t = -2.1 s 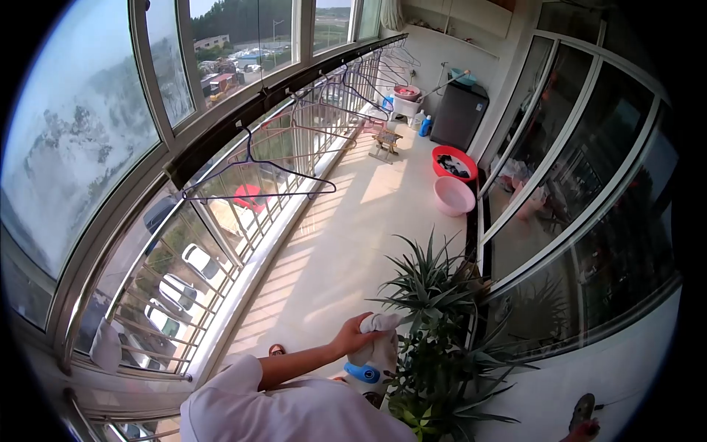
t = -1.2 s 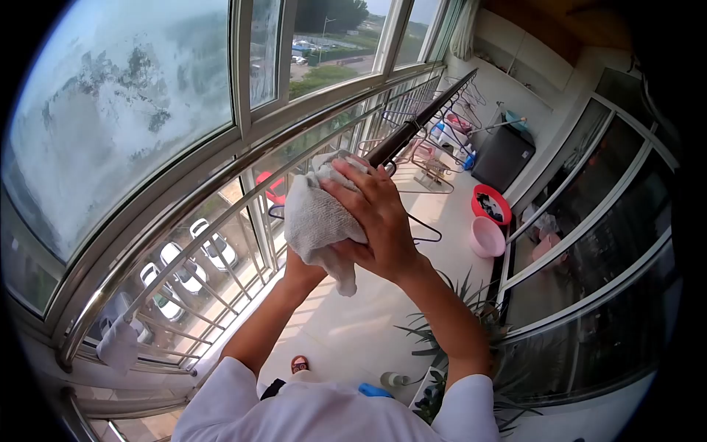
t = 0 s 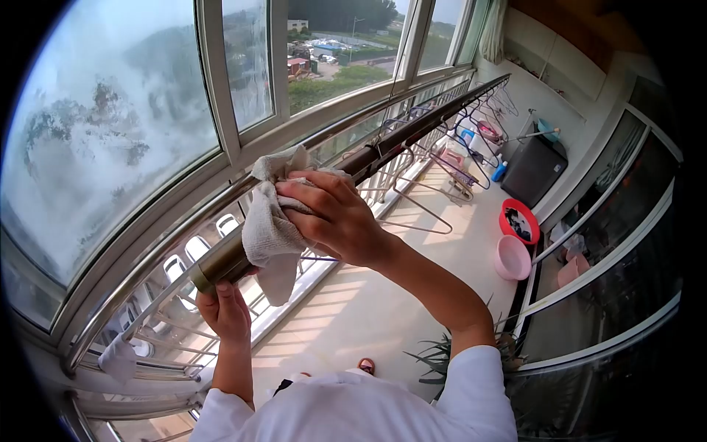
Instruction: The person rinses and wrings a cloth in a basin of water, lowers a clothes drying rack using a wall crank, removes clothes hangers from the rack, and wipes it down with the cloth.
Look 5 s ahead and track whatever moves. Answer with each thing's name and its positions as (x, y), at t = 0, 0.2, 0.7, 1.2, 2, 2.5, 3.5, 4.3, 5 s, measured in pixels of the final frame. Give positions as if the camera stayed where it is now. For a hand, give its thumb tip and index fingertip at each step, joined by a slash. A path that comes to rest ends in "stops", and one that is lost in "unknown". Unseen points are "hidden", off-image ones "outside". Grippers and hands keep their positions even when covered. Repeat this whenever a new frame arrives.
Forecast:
white cloth: (276, 221) (379, 191) (399, 184) (452, 117) (460, 107) (473, 82) (491, 84) (494, 75) (493, 73)
left hand: (214, 283)/(218, 260) (214, 293)/(216, 269) (229, 318)/(227, 294) (200, 301)/(210, 287) (403, 127)/(395, 104) (455, 110)/(453, 87) (490, 91)/(485, 74) (492, 86)/(477, 75) (483, 78)/(483, 72)
right hand: (297, 233)/(292, 217) (404, 194)/(405, 177) (409, 157)/(408, 137) (458, 107)/(448, 83) (464, 91)/(461, 84) (464, 90)/(462, 81) (489, 85)/(491, 78) (494, 77)/(494, 71) (494, 73)/(494, 68)

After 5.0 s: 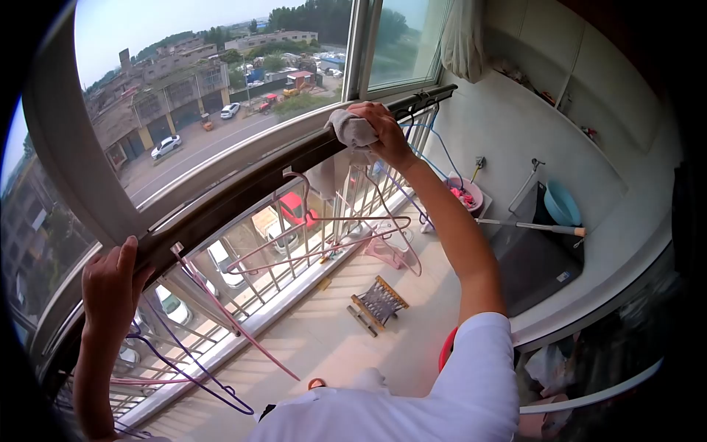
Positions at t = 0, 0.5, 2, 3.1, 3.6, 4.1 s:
white cloth: (348, 135) (428, 108) (472, 118) (445, 170) (475, 167) (500, 166)
blue clothes hanger: (433, 149) (433, 149) (433, 149) (422, 172) (450, 174) (475, 174)
left hand: (145, 268)/(132, 243) (306, 197)/(260, 146) (375, 147)/(376, 120) (417, 154)/(426, 127) (460, 159)/(457, 147) (459, 157)/(457, 150)
right hand: (357, 133)/(352, 115) (427, 113)/(433, 99) (477, 102)/(477, 97) (446, 158)/(446, 151) (474, 163)/(473, 156) (500, 164)/(501, 161)

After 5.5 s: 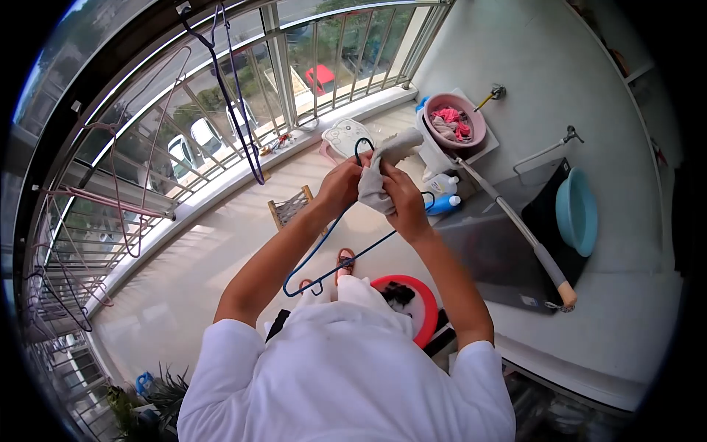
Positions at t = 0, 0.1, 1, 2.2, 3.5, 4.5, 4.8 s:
white cloth: (381, 177) (349, 190) (313, 245) (337, 182) (432, 206) (357, 209) (337, 238)
blue clothes hanger: (348, 234) (338, 235) (301, 269) (336, 229) (339, 229) (343, 205) (338, 152)
left hand: (361, 168)/(364, 171) (338, 173)/(343, 171) (315, 233)/(323, 215) (283, 216)/(298, 213) (287, 224)/(301, 229) (293, 201)/(310, 209) (275, 159)/(293, 163)
right hand: (383, 195)/(380, 175) (364, 203)/(356, 187) (322, 243)/(320, 239) (369, 185)/(362, 176) (469, 209)/(458, 192) (390, 186)/(382, 176) (350, 231)/(351, 222)

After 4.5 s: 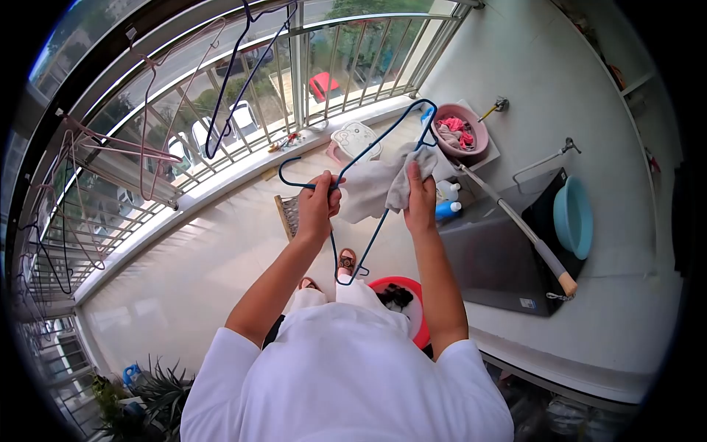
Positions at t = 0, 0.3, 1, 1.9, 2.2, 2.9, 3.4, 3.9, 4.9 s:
white cloth: (384, 185) (361, 214) (373, 245) (412, 25) (295, 6) (297, 1) (393, 9) (468, 4) (477, 18)
blue clothes hanger: (365, 188) (360, 139) (347, 128) (316, 137) (246, 68) outside outside outside (321, 7)
left hand: (327, 172)/(341, 181) (316, 130)/(331, 136) (315, 129)/(327, 131) (288, 139)/(287, 112) (215, 94)/(236, 39) outside outside outside outside
right hand: (417, 164)/(408, 157) (375, 207)/(375, 201) (407, 227)/(403, 227) (448, 15)/(433, 1) outside outside outside (495, 8)/outside (495, 8)/outside

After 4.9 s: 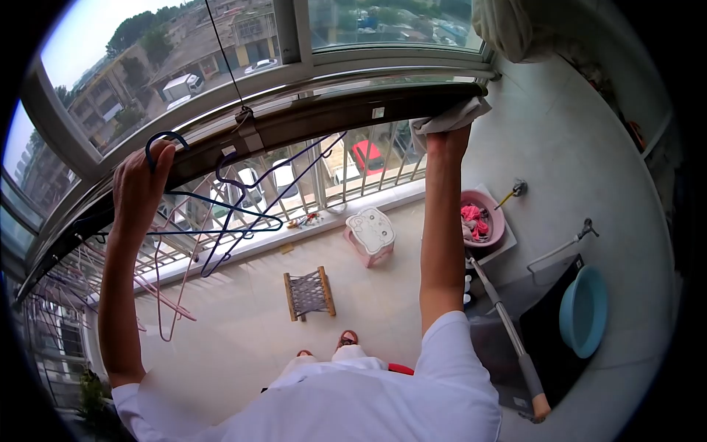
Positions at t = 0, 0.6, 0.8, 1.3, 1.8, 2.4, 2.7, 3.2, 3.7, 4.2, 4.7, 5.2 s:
white cloth: (451, 118) (413, 120) (406, 120) (376, 127) (393, 122) (384, 125) (374, 125) (371, 129) (386, 136) (463, 268) (246, 249) (226, 292)
blue clothes hanger: (193, 212) (224, 244) (260, 284) (288, 204) (297, 204) (324, 121) (301, 153) (190, 223) stops
purple clothes hanger: (260, 201) (260, 201) (260, 201) (260, 201) (260, 201) (260, 201) (260, 201) (260, 201) (225, 216) (176, 240) (209, 241) (206, 317)
left hand: (171, 146)/(166, 153) (204, 219)/(203, 217) (251, 222)/(251, 228) (304, 162)/(296, 170) (274, 143)/(289, 167) (317, 96)/(311, 117) (298, 98)/(298, 122) (246, 167)/(225, 157) (215, 168)/(214, 164) (188, 189)/(189, 178) (175, 259)/(179, 256) (174, 312)/(176, 314)
right hand: (473, 100)/(460, 85) (443, 91)/(437, 84) (429, 91)/(423, 85) (399, 86)/(391, 81) (409, 79)/(401, 76) (404, 77)/(395, 74) (392, 78)/(383, 75) (397, 79)/(389, 75) (416, 91)/(406, 90) (516, 280)/(518, 256) (266, 265)/(288, 242) (224, 301)/(216, 293)

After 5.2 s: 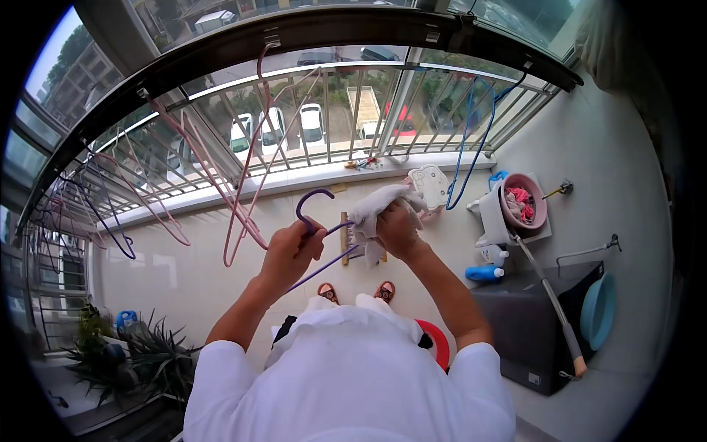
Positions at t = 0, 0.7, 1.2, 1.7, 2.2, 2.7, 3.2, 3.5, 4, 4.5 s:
white cloth: (379, 215) (374, 233) (401, 262) (336, 265) (278, 289) (331, 269) (434, 257) (434, 260) (449, 273) (413, 276)
purple clothes hanger: (326, 245) (369, 224) (327, 198) (242, 258) (281, 228) (256, 256) (248, 253) (249, 201) (248, 222) (273, 281)
pink clothes hanger: (263, 155) (263, 155) (263, 155) (263, 155) (233, 158) (257, 144) (357, 142) (383, 149) (399, 179) (354, 209)
pink clothes hanger: (215, 177) (215, 177) (215, 177) (215, 177) (215, 177) (215, 177) (215, 177) (215, 177) (252, 205) (276, 255)
left hand: (320, 234)/(319, 237) (346, 204)/(350, 207) (319, 214)/(320, 217) (234, 252)/(237, 252) (276, 252)/(273, 242) (247, 231)/(257, 225) (191, 196)/(201, 180) (214, 110)/(190, 100) (165, 97)/(166, 100) (242, 167)/(250, 154)
right hand: (369, 226)/(365, 214) (395, 221)/(387, 216) (396, 251)/(401, 254) (325, 261)/(328, 249) (270, 258)/(273, 250) (346, 234)/(351, 241) (451, 221)/(451, 225) (463, 230)/(464, 232) (465, 245)/(467, 248) (416, 245)/(420, 248)

